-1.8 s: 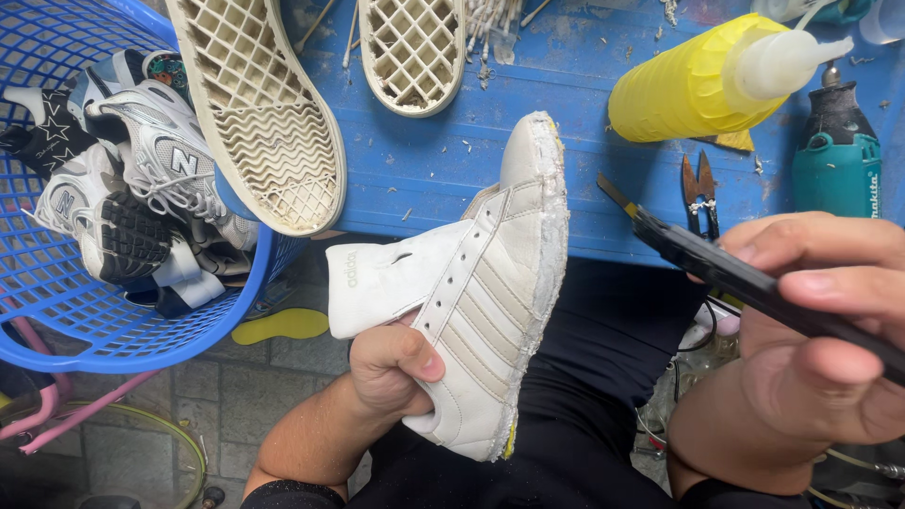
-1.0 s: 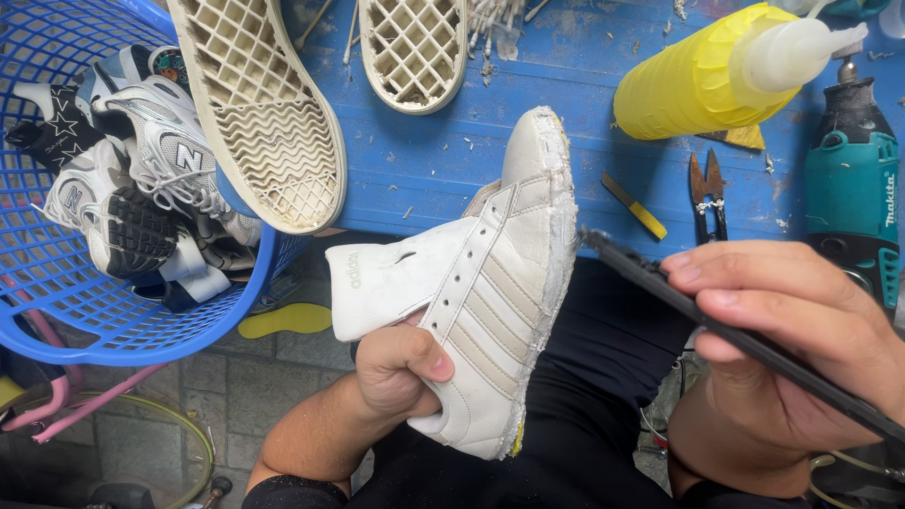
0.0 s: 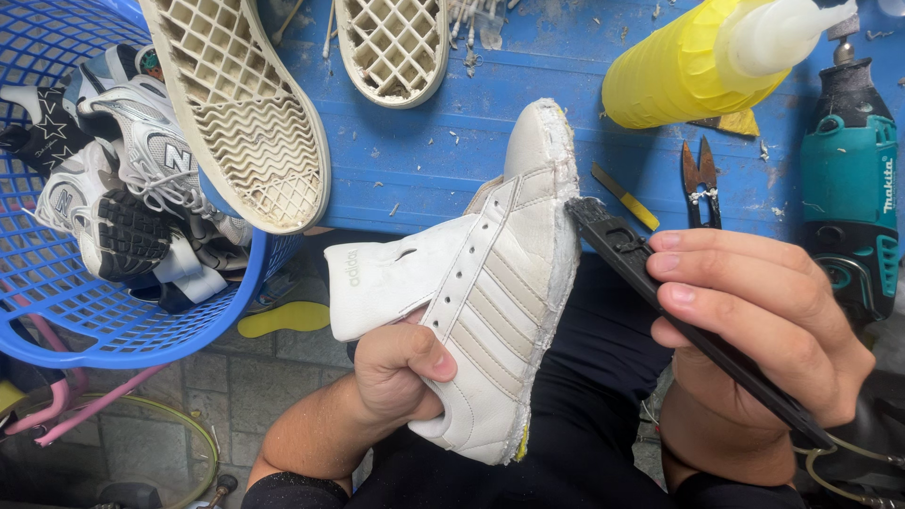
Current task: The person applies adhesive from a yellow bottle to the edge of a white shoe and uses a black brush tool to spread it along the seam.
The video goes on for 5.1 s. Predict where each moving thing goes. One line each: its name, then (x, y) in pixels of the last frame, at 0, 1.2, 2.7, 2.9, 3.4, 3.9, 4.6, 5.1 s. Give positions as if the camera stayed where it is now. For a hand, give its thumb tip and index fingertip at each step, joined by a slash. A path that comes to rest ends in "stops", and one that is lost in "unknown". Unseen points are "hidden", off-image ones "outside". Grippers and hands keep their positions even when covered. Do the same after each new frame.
white Adidas shoe without sole: (492, 300) (497, 281) (505, 274) (507, 274) (509, 267) (518, 262) (528, 260) (526, 258)
black brush tool: (700, 325) (678, 399) (709, 414) (704, 399) (725, 450) (700, 465) (691, 473) (686, 471)
left hand: (434, 359)/(497, 293) (432, 335)/(499, 278) (435, 296)/(504, 249) (436, 294)/(508, 249) (441, 289)/(506, 244) (454, 288)/(520, 240) (462, 281)/(535, 234) (461, 280)/(534, 232)
right hand: (636, 305)/(686, 280) (633, 397)/(666, 365) (686, 415)/(691, 390) (686, 398)/(691, 379) (679, 448)/(692, 419) (675, 481)/(693, 468) (697, 493)/(705, 482) (700, 498)/(702, 487)

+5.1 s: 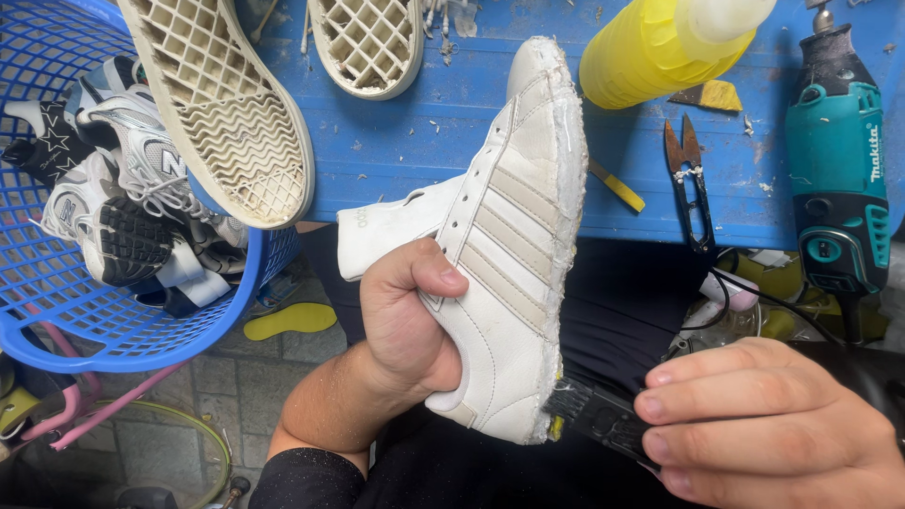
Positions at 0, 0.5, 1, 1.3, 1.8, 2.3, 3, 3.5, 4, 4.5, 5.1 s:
white Adidas shoe without sole: (509, 252) (516, 253) (501, 249) (507, 253) (528, 242) (423, 241) (461, 181) (512, 122) (581, 143) (580, 135) (587, 142)
black brush tool: (672, 455) (777, 399) (841, 323) (666, 383) (650, 391) (639, 222) (612, 135) hidden hidden hidden hidden
yellow adhesive squeeze bottle: (665, 45) (665, 45) (665, 45) (665, 45) (665, 45) (665, 45) (646, 52) outside hidden hidden (904, 387)
left hand: (445, 276)/(517, 227) (445, 281)/(513, 232) (423, 272)/(501, 219) (431, 235)/(513, 209) (479, 344)/(526, 246) (431, 422)/(450, 222) (467, 331)/(493, 247) (507, 337)/(533, 207) (534, 325)/(555, 164) (533, 311)/(562, 158) (536, 292)/(564, 138)
right hand: (685, 481)/(688, 470) (824, 416)/(838, 377) outside/(887, 312) (623, 382)/(624, 371) (563, 434)/(587, 353) (688, 157)/(649, 209) (696, 50)/(611, 40) outside outside outside (849, 335)/outside

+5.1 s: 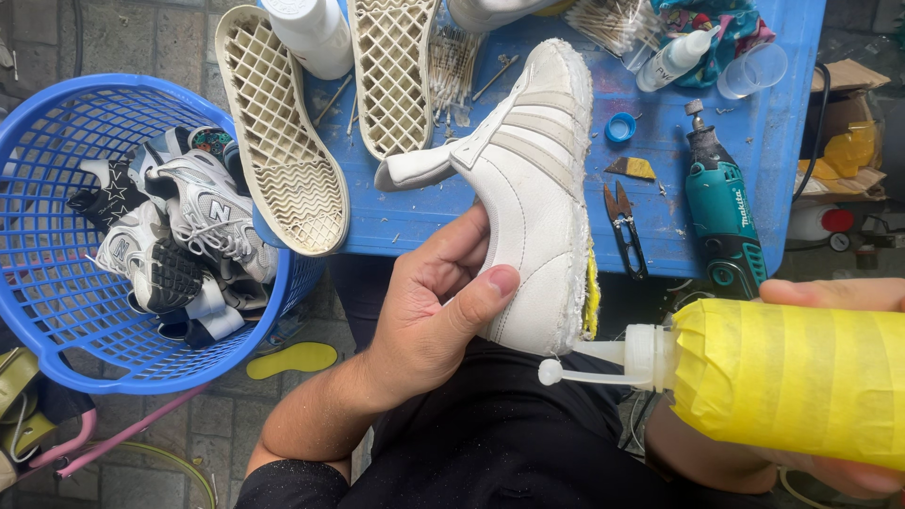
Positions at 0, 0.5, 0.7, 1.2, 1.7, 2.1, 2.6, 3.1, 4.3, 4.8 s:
white Adidas shoe without sole: (533, 189) (530, 194) (527, 195) (505, 213) (439, 214) (462, 195) (470, 190) (491, 181) (498, 183) (502, 187)
black brush tool: hidden hidden hidden hidden (559, 232) (570, 200) (698, 286) (740, 296) (649, 399) (672, 397)
yellow adhesive squeeze bottle: (789, 379) (784, 384) (783, 386) (779, 328) (585, 158) (591, 125) (571, 122) stops
left hand: (505, 276)/(522, 191) (503, 271)/(521, 187) (506, 274)/(520, 187) (470, 282)/(496, 204) (418, 350)/(430, 225) (439, 327)/(446, 210) (455, 317)/(457, 205) (481, 307)/(476, 195) (490, 289)/(486, 186) (495, 289)/(492, 179)
right hand: (768, 361)/(848, 359) (778, 355)/(775, 376) (798, 354)/(791, 370) (810, 352)/(781, 264) (637, 152)/(558, 145) (625, 128)/(564, 122) (764, 277)/(682, 257) (766, 353)/(791, 283) (663, 407)/(664, 359) (700, 405)/(693, 381)

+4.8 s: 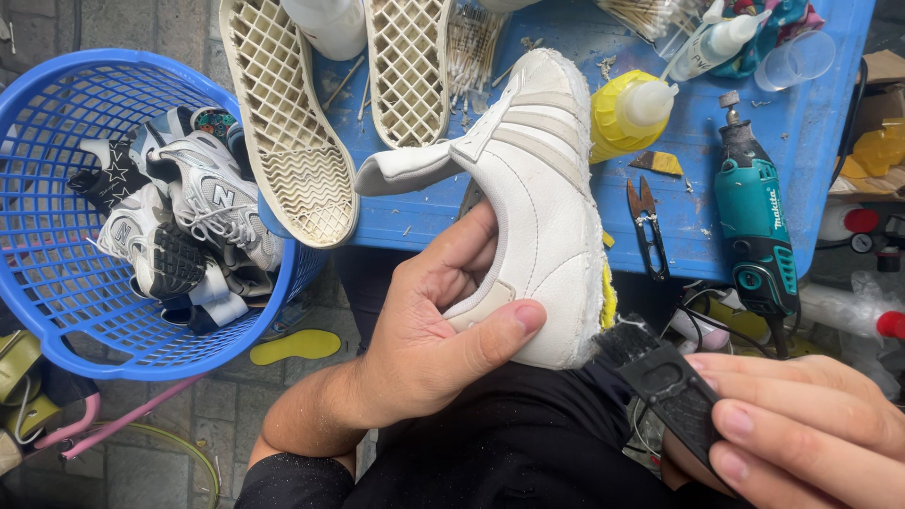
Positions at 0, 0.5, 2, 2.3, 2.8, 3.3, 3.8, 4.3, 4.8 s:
white Adidas shoe without sole: (540, 201) (554, 235) (559, 391) (549, 368) (565, 329) (558, 317) (562, 318) (561, 325) (562, 329)
black brush tool: (700, 424) (721, 433) (845, 426) (819, 425) (777, 438) (755, 428) (771, 408) (778, 374) (768, 368)
left hand: (529, 318)/(526, 188) (545, 382)/(539, 187) (531, 507)/(580, 414) (545, 451)/(581, 375) (570, 387)/(591, 334) (564, 364)/(580, 318) (565, 375)/(584, 324) (563, 396)/(582, 347) (563, 404)/(579, 355)
right hand: (729, 434)/(724, 410) (736, 426)/(768, 425) (872, 445)/(864, 397) (821, 441)/(837, 393) (730, 419)/(770, 385) (736, 430)/(755, 392) (776, 423)/(779, 370) (787, 376)/(784, 340) (779, 391)/(773, 352)

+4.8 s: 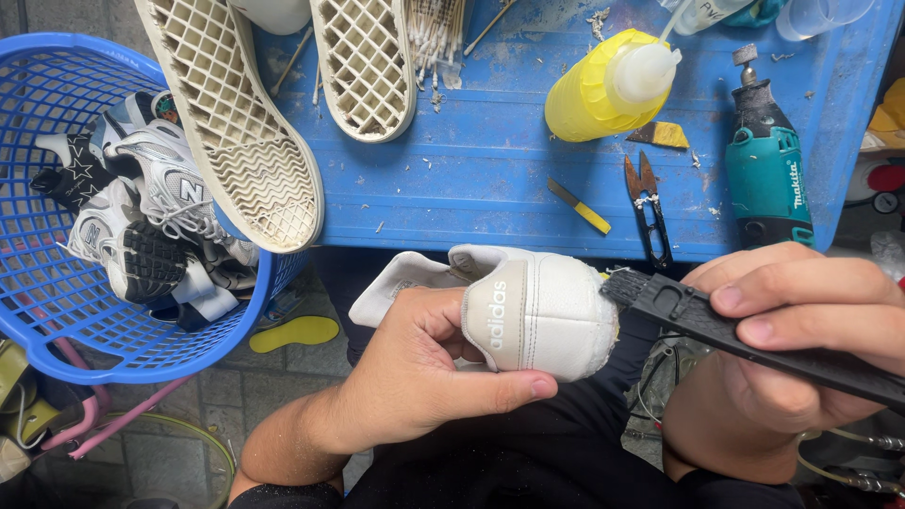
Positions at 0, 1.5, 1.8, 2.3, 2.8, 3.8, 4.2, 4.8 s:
white Adidas shoe without sole: (537, 311) (488, 286) (486, 279) (483, 281) (506, 285) (465, 284) (423, 300) (447, 297)
black brush tool: (764, 344) (675, 476) (635, 472) (612, 473) (669, 399) (731, 218) (591, 207) (581, 247)
yellow adhesive squeeze bottle: (609, 86) (609, 86) (609, 86) (609, 86) (609, 86) (609, 86) (609, 86) (671, 160)
left hand: (539, 393)/(556, 338) (490, 338)/(499, 284) (487, 334)/(496, 279) (490, 330)/(502, 275) (508, 324)/(523, 273) (459, 308)/(477, 267) (424, 318)/(442, 269) (450, 323)/(472, 279)
right hand: (774, 373)/(771, 323) (692, 447)/(681, 466) (679, 448)/(672, 476) (669, 468)/(675, 481) (634, 370)/(639, 378) (761, 205)/(728, 187) (702, 119)/(574, 140) (761, 179)/(675, 133)

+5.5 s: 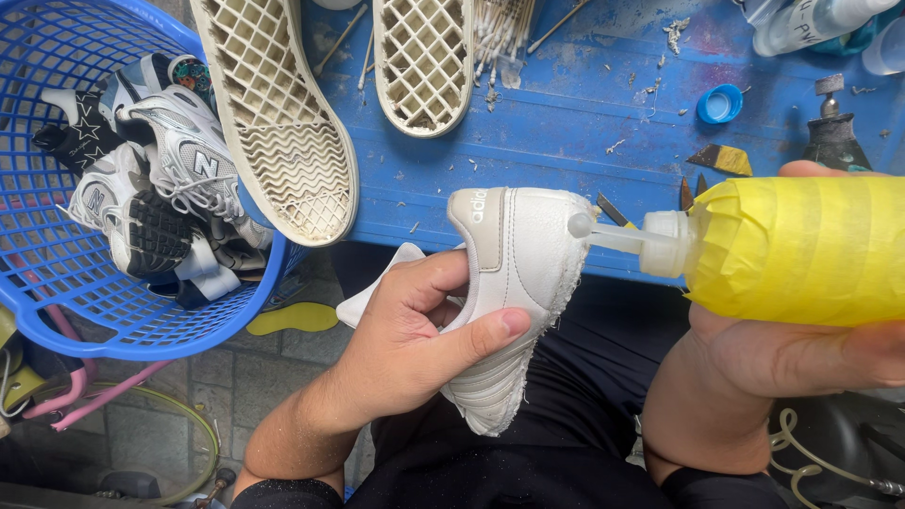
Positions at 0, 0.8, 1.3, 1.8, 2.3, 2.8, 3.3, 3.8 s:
white Adidas shoe without sole: (506, 297) (506, 297) (499, 297) (500, 299) (498, 300) (493, 291) (495, 292) (488, 276)
yellow adhesive squeeze bottle: (799, 252) (779, 277) (763, 301) (753, 314) (738, 320) (728, 332) (738, 314) (725, 331)
left hand: (514, 326)/(535, 284) (510, 318)/(530, 277) (503, 304)/(522, 264) (501, 295)/(520, 261) (495, 286)/(517, 251) (482, 263)/(502, 237) (488, 263)/(507, 236) (473, 246)/(494, 219)
right hand: outside/(843, 203) (887, 368)/(818, 226) (874, 393)/(828, 233) (839, 399)/(839, 234) (798, 381)/(783, 253) (760, 387)/(750, 275) (786, 388)/(766, 256) (756, 380)/(728, 281)

